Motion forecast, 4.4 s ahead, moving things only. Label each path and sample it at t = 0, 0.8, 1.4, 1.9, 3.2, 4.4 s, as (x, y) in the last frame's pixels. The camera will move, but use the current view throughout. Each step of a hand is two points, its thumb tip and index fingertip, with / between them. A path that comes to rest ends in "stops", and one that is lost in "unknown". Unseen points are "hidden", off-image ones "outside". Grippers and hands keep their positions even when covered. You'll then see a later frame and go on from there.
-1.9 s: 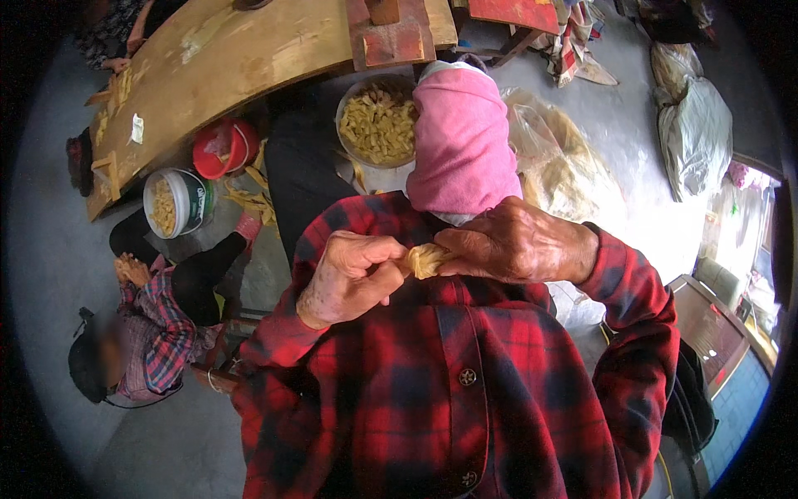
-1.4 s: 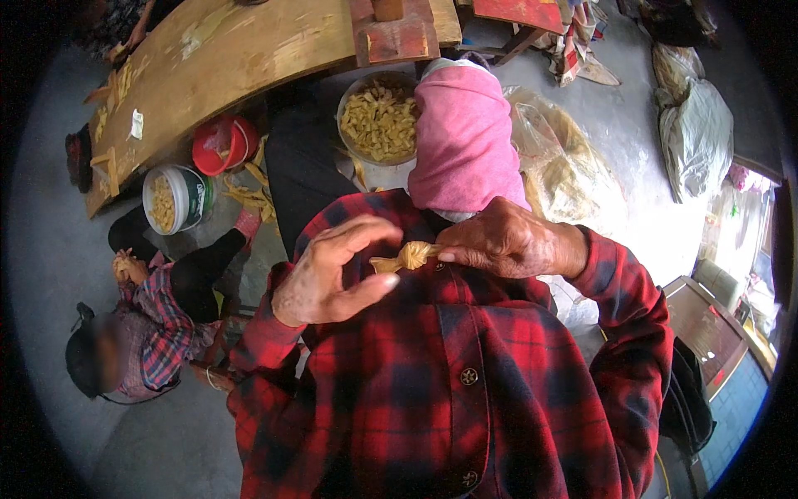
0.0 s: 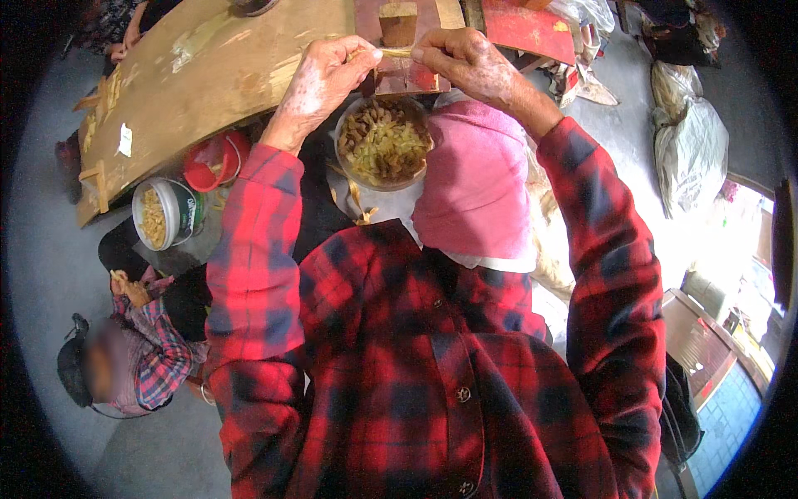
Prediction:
short knotted tofu skin strip: (391, 52) (366, 112) hidden hidden hidden hidden
large clear plastic sack of tofu skin: (552, 218) (552, 218) (552, 218) (552, 218) (559, 196) (617, 211)
left hand: (379, 55)/(378, 65) (360, 114)/(355, 128) (381, 191)/(380, 174) (413, 193)/(414, 179) (454, 205)/(460, 196) (496, 275)/(507, 259)
right hand: (417, 55)/(419, 55) (427, 120)/(441, 120) (522, 106)/(520, 95) (470, 203)/(470, 199) (480, 191)/(478, 191) (510, 310)/(519, 300)

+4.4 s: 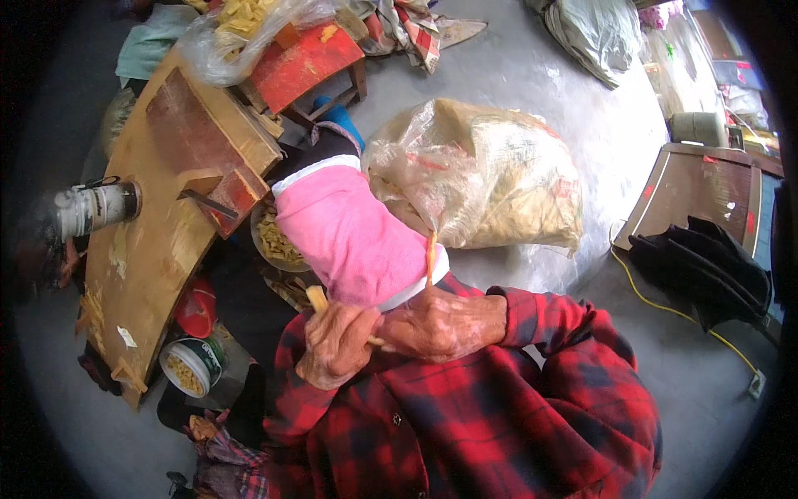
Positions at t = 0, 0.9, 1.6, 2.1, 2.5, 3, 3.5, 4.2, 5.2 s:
large clear plastic sack of tofu skin: (480, 172) (487, 184) (475, 170) (478, 171) (471, 176) (469, 171) (476, 159) (459, 139) (461, 150)
yellow tofu skin strip: (374, 339) (412, 312) (383, 217) hidden hidden hidden hidden hidden hidden
left hand: (376, 324)/(371, 310) (401, 343)/(393, 334) (412, 219)/(413, 209) (492, 215)/(500, 201) (487, 240)/(497, 228) (373, 178)/(388, 158) (376, 163)/(375, 165) (382, 163)/(381, 159) (383, 156)/(382, 153)
right hand: (397, 351)/(407, 336) (439, 279)/(415, 280) (480, 169)/(474, 161) (529, 177)/(516, 168) (526, 182)/(515, 177) (512, 176)/(507, 174) (405, 197)/(389, 183) (388, 183)/(383, 171) (450, 158)/(453, 157)

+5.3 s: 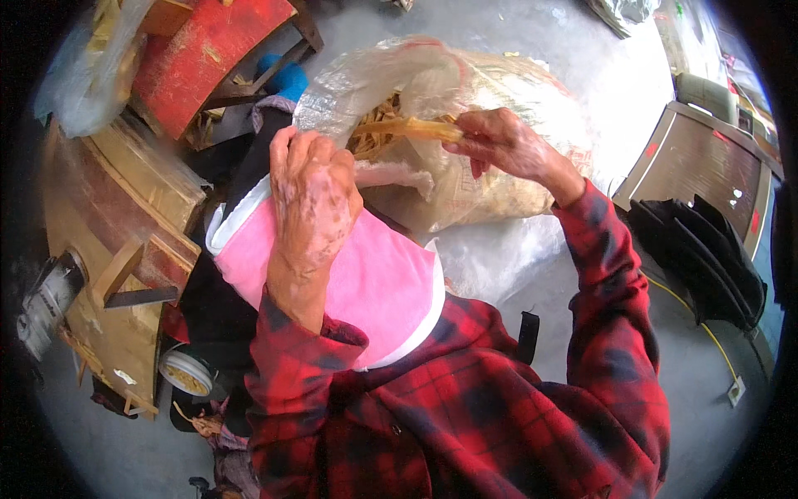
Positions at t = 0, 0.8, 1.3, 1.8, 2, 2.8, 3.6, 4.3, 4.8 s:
large clear plastic sack of tofu skin: (461, 137) (487, 160) (494, 167) stops
long yellow tofu skin strip: (411, 128) (708, 314) (453, 455) (399, 460) (410, 430) (342, 449) (297, 467) (244, 497) (270, 445)
left hand: (344, 168)/(341, 164) (348, 176)/(346, 170) (444, 395)/(444, 387) (324, 468)/(319, 464) (367, 439)/(349, 445) (343, 464)/(336, 449) (293, 475)/(302, 473) outside (290, 443)/(273, 441)
right hand: (450, 151)/(451, 144) (756, 323)/(757, 297) outside (482, 432)/(474, 420) (382, 474)/(341, 453) (372, 449)/(370, 435) (315, 470)/(303, 457) (270, 489)/(271, 481) (296, 464)/(291, 450)

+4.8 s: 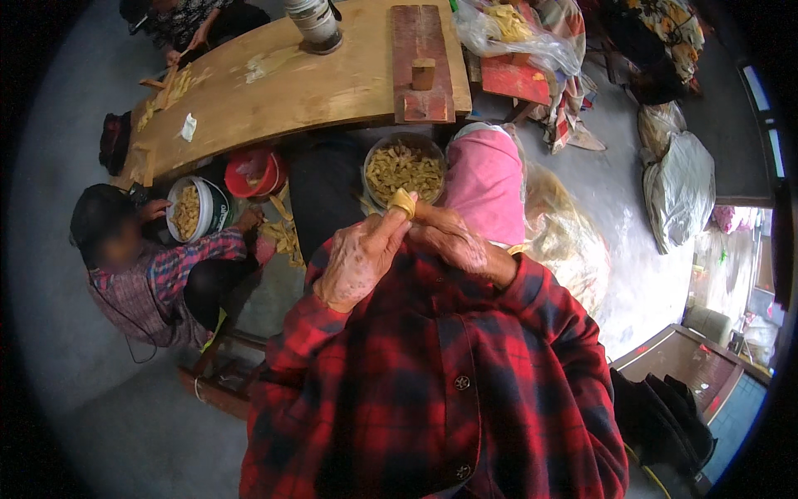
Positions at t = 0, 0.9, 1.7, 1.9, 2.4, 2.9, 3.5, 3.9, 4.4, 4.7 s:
long yellow tofu skin strip: (403, 203) (415, 211) (406, 214) (402, 212) (399, 223) (403, 219) (411, 224) (419, 217) (432, 247) (427, 243)
left hand: (397, 229)/(401, 208) (382, 210)/(381, 197) (397, 218)/(388, 200) (390, 213)/(378, 199) (385, 223)/(379, 191) (394, 219)/(410, 210) (403, 219)/(410, 215) (412, 217)/(428, 226) (418, 255)/(402, 265) (419, 254)/(412, 257)
right hand: (410, 228)/(405, 225) (413, 228)/(410, 221) (408, 237)/(406, 222) (404, 236)/(406, 222) (405, 240)/(405, 234) (405, 241)/(418, 234) (427, 236)/(428, 220) (448, 232)/(442, 210) (452, 259)/(460, 239) (442, 263)/(443, 233)

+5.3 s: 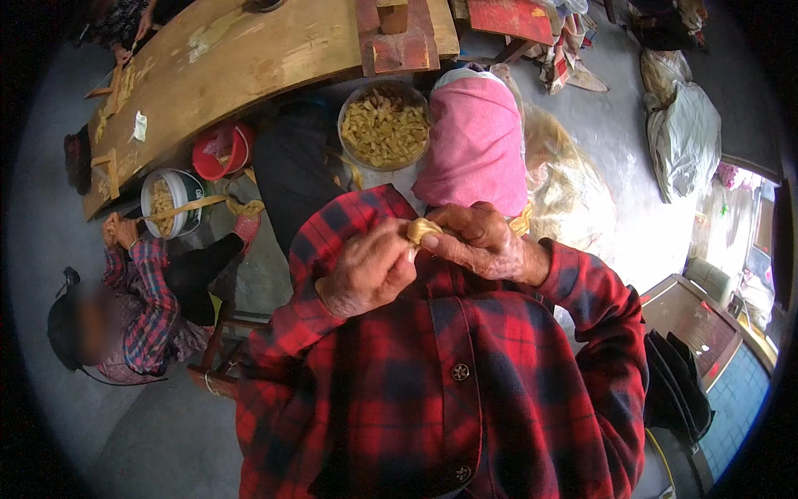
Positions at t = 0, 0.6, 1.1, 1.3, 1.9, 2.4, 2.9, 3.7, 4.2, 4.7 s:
long yellow tofu skin strip: (423, 231) (418, 225) (421, 216) (428, 210) (418, 231) (427, 241) (427, 257) (426, 253) (417, 248) (429, 267)
left hand: (412, 252)/(410, 237) (411, 232)/(421, 229) (415, 240)/(406, 244) (428, 246)/(418, 248) (399, 231)/(410, 235) (405, 246)/(413, 246) (375, 267)/(377, 282) (392, 262)/(376, 291) (399, 281)/(397, 234) (414, 277)/(402, 271)
right hand: (427, 248)/(426, 229) (423, 249)/(430, 214) (425, 235)/(424, 201) (431, 222)/(425, 219) (433, 256)/(429, 222) (446, 262)/(434, 217) (459, 265)/(452, 257) (452, 255)/(454, 255) (443, 254)/(446, 257) (456, 271)/(454, 271)

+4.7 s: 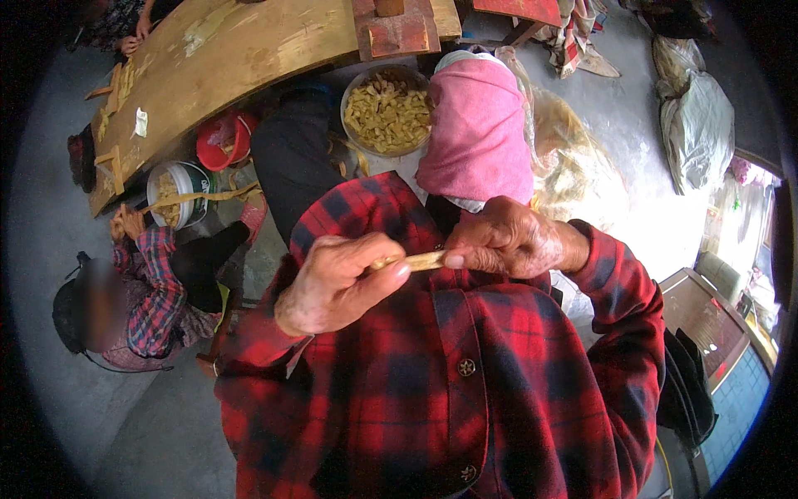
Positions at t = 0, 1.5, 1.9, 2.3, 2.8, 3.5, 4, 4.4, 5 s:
long yellow tofu skin strip: (424, 261) (467, 62) (491, 142) (514, 181) (460, 194) (466, 196) (398, 170) (415, 172) (410, 192)
small tofu skin knot: hidden (362, 54) (357, 100) hidden hidden hidden hidden hidden hidden
left hand: (407, 272)/(395, 265) (358, 54)/(355, 62) (354, 119)/(351, 93) (410, 222)/(414, 187) (303, 212)/(305, 206) (279, 251)/(279, 241) (393, 192)/(413, 163) (416, 207)/(415, 200) (383, 184)/(377, 161)
right hand: (452, 267)/(452, 265) (437, 41)/(441, 44) (470, 162)/(458, 146) (454, 226)/(458, 223) (412, 233)/(411, 217) (386, 242)/(403, 228) (412, 212)/(415, 203) (424, 191)/(408, 187) (415, 210)/(413, 195)

